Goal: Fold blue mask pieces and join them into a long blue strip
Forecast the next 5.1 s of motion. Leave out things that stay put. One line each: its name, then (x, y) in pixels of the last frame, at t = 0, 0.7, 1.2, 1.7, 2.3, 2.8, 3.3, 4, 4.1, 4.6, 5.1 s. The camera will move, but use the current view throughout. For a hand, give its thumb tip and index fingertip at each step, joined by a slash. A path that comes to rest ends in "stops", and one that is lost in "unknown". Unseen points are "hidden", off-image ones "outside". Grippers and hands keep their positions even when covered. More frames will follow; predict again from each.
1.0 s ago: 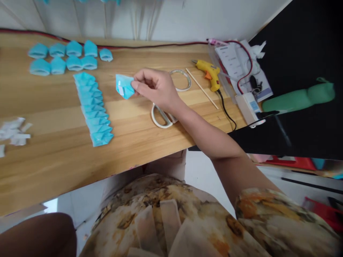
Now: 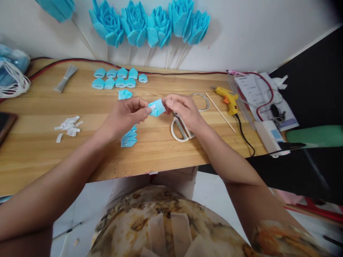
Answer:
folded blue mask piece: (156, 108) (157, 116) (155, 118) (153, 118) (155, 110) (154, 111) (153, 113) (154, 112) (153, 113) (154, 109) (154, 110)
white tape backing strip: (153, 108) (154, 114) (156, 116) (154, 115) hidden hidden hidden hidden hidden hidden hidden
right hand: (162, 101)/(163, 111) (159, 110)/(156, 115) (156, 117)/(158, 118) (155, 118)/(159, 119) (153, 112)/(158, 113) (156, 112)/(157, 116) (156, 114)/(155, 118) (156, 113)/(154, 118) (155, 114)/(156, 119) (155, 110)/(156, 114) (154, 113)/(157, 115)

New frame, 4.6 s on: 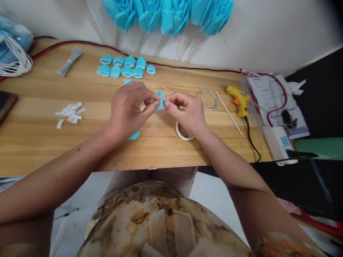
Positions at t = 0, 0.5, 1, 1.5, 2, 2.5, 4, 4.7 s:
folded blue mask piece: (161, 101) (162, 103) (161, 104) (162, 103) (164, 97) (162, 97) (162, 98) (163, 110)
white tape backing strip: hidden hidden hidden hidden (155, 93) (63, 109) hidden hidden
left hand: (159, 99)/(160, 103) (159, 102)/(159, 108) (157, 102)/(156, 109) (157, 104)/(157, 110) (149, 93)/(147, 99) (52, 107)/(56, 108) (157, 98)/(154, 109) (142, 107)/(141, 113)
right hand: (163, 103)/(163, 107) (162, 106)/(164, 109) (164, 107)/(165, 110) (166, 107)/(166, 110) (169, 100)/(172, 104) (167, 99)/(169, 102) (167, 99)/(169, 104) (167, 101)/(167, 102)

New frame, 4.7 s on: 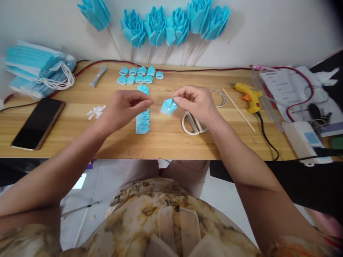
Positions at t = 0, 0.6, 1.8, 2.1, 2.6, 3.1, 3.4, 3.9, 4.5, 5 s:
folded blue mask piece: (169, 106) (169, 109) (159, 147) (159, 146) (156, 136) (156, 134) stops
long strip of joined blue pieces: (143, 114) (145, 108) stops
left hand: (151, 104)/(150, 110) (142, 127)/(142, 132) (153, 145)/(151, 150) (152, 144)/(152, 149) (149, 135)/(149, 139) (149, 132)/(148, 136) (149, 132)/(148, 135) (149, 131)/(148, 136) (144, 131)/(152, 131) (144, 130)/(153, 130)
right hand: (172, 99)/(172, 100) (171, 102)/(172, 104) (165, 139)/(163, 140) (165, 140)/(163, 140) (163, 130)/(161, 132) (160, 127)/(158, 130) (160, 127)/(158, 130) (161, 128)/(158, 130) (162, 127)/(160, 130) (165, 127)/(154, 126)

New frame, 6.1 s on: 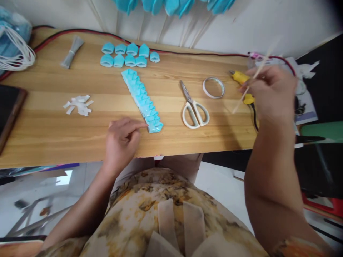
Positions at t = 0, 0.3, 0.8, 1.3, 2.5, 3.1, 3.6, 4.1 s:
wooden stick: (256, 74) (248, 74) (189, 74) (184, 75) (200, 68) (183, 83) (193, 78) (186, 74)
right hand: (247, 80)/(241, 77) (280, 30)/(239, 88) (208, 38)/(174, 103) (201, 40)/(173, 98) unknown

